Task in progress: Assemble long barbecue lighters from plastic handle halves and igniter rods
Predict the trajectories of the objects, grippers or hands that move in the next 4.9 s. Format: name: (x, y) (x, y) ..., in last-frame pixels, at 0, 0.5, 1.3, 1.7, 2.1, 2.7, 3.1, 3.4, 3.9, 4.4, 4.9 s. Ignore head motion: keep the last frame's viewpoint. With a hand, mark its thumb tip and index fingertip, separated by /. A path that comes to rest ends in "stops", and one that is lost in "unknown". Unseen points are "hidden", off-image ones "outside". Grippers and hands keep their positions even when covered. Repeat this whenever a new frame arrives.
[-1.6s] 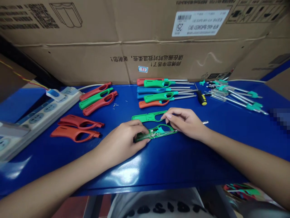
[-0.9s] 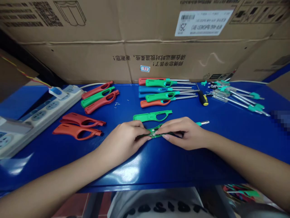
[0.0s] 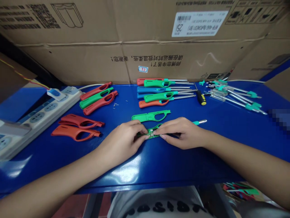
green lighter body with igniter rod: (155, 133) (155, 132) (159, 131) (159, 131) (158, 131) (158, 131) (159, 132) (158, 132) (158, 131) (158, 131) (159, 128)
left hand: (147, 136)/(148, 137) (151, 139)/(151, 131) (151, 139)/(161, 135) (152, 139)/(161, 133) (152, 139)/(160, 135) (152, 139)/(162, 134) (151, 138)/(161, 134) (151, 138)/(161, 134) (150, 139)/(161, 135) (149, 138)/(161, 135) (150, 136)/(158, 134)
right hand: (164, 138)/(152, 138) (169, 127)/(164, 126) (171, 134)/(168, 133) (171, 136)/(169, 135) (172, 136)/(171, 135) (172, 136)/(169, 137) (172, 137)/(169, 139) (172, 138)/(168, 137) (172, 135)/(168, 134) (173, 130)/(172, 134) (172, 118)/(164, 119)

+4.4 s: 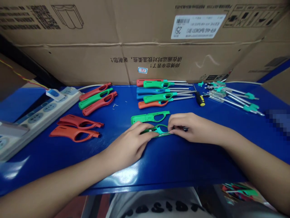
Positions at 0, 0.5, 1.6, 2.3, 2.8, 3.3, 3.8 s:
green lighter body with igniter rod: (158, 131) (159, 129) (157, 132) (157, 132) (158, 128) (157, 121) (152, 123)
green handle cover half: (150, 117) (151, 117) (155, 129) (155, 130) (157, 125) (156, 120) (151, 123)
left hand: (149, 139)/(160, 136) (150, 137)/(158, 135) (146, 137)/(148, 129) (144, 137)/(146, 129) (149, 135)/(147, 129) (146, 127)/(143, 123) (147, 130)/(142, 130)
right hand: (172, 131)/(171, 135) (171, 119)/(163, 120) (169, 135)/(168, 126) (170, 135)/(177, 131) (172, 128)/(175, 126) (174, 121)/(174, 118) (174, 122)/(172, 112)

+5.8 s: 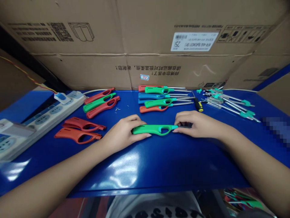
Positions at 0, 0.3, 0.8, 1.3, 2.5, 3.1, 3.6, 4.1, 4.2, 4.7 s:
green lighter body with igniter rod: (156, 130) (157, 129) (159, 132) (159, 134) (166, 133) stops
green handle cover half: (155, 129) (156, 129) (158, 131) (158, 134) (165, 132) stops
black and yellow screwdriver: (198, 104) (196, 104) (221, 84) (139, 102) (177, 104) (178, 103) (178, 110) (173, 112) (176, 107) (170, 113)
left hand: (149, 135)/(149, 126) (146, 133)/(148, 124) (145, 136)/(147, 130) (148, 140)/(152, 132) (148, 130)/(151, 129) (149, 129)/(151, 129) (157, 142)/(158, 143) (159, 150)/(159, 137) (156, 145)/(157, 128) (155, 143)/(158, 130)
right hand: (175, 132)/(178, 130) (186, 108)/(194, 107) (211, 85)/(213, 85) (139, 105)/(137, 99) (185, 89)/(181, 98) (188, 88)/(182, 97) (173, 118)/(173, 90) (164, 126)/(172, 89) (166, 120)/(179, 84) (163, 124)/(172, 93)

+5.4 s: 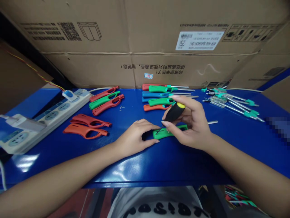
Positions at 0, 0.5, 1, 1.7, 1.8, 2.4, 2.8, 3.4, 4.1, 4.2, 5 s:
green lighter body with igniter rod: (170, 131) (170, 132) (170, 132) (176, 134) (176, 134) (176, 134) (176, 134) (175, 135) stops
green handle cover half: (169, 131) (169, 132) (169, 132) (175, 134) (175, 134) (175, 134) (175, 134) (174, 135) stops
black and yellow screwdriver: (174, 113) (167, 114) (162, 120) (177, 121) (176, 117) (178, 114) (177, 114) (168, 115) (168, 117) (169, 117) (172, 120)
left hand: (159, 141)/(162, 130) (160, 141)/(162, 131) (160, 141)/(162, 132) (162, 140)/(167, 132) stops
right hand: (165, 126)/(173, 96) (160, 127)/(158, 103) (160, 122)/(149, 104) (173, 117)/(165, 105) (179, 111)/(161, 100) (167, 118)/(165, 101) (168, 119)/(163, 101) (173, 113)/(157, 101) (169, 119)/(156, 105) (169, 119)/(156, 105) (165, 125)/(158, 111)

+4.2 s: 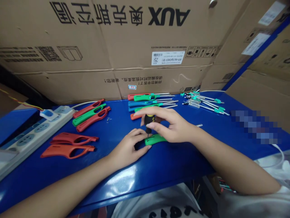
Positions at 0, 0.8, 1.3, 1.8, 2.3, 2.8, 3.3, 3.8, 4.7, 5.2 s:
green lighter body with igniter rod: (160, 139) (160, 139) (156, 140) (159, 127) (144, 100) stops
green handle cover half: (159, 139) (159, 139) (155, 139) (159, 127) (143, 100) stops
black and yellow screwdriver: (149, 123) (151, 125) (189, 90) (192, 94) (183, 104) (180, 105) (184, 103) (182, 104) stops
red handle cover half: (89, 108) (89, 108) (89, 108) (89, 108) (89, 108) (89, 108) (89, 108) (89, 108) (91, 105) (110, 96)
red handle base half: (89, 109) (89, 109) (89, 109) (89, 109) (89, 109) (89, 109) (89, 109) (89, 109) (92, 107) (111, 98)
left hand: (150, 145)/(155, 137) (151, 146)/(154, 138) (143, 149)/(149, 139) (148, 131)/(155, 124) (137, 103)/(138, 99) (141, 103)/(141, 97) (144, 112)/(145, 110) (144, 115)/(144, 108) (96, 105)/(95, 101) (110, 107)/(109, 99)
right hand: (149, 125)/(137, 114) (146, 131)/(138, 120) (186, 88)/(188, 84) (188, 94)/(191, 93) (181, 107)/(184, 108) (178, 107)/(179, 107) (183, 106)/(185, 107) (179, 107)/(181, 106) (182, 98)/(180, 96) (171, 109)/(166, 102)

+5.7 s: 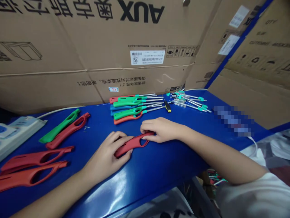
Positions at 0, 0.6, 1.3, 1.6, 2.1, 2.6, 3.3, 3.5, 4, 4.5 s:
red handle cover half: (134, 142) (131, 135) (135, 132) (125, 134) stops
red handle base half: (135, 145) (132, 138) (142, 148) (142, 148) (139, 145) (129, 149) (126, 150) (126, 150) (128, 149) (131, 147)
metal igniter rod with wires: hidden hidden hidden hidden (195, 107) (183, 92) (147, 127) (146, 135) (153, 138) (152, 141)
left hand: (130, 149)/(135, 139) (128, 142)/(130, 131) (126, 140)/(127, 128) (136, 158)/(138, 144) (128, 154)/(134, 143) (117, 159)/(125, 148) (123, 146)/(124, 130) (122, 141)/(124, 134) (123, 145)/(129, 142) (125, 150)/(131, 147)
right hand: (144, 139)/(146, 136) (148, 138)/(149, 136) (150, 138)/(162, 133) (184, 98)/(183, 91) (192, 111)/(188, 108) (181, 95)/(182, 95) (145, 131)/(146, 129) (146, 139)/(149, 141) (153, 141)/(156, 141) (153, 143)/(156, 143)

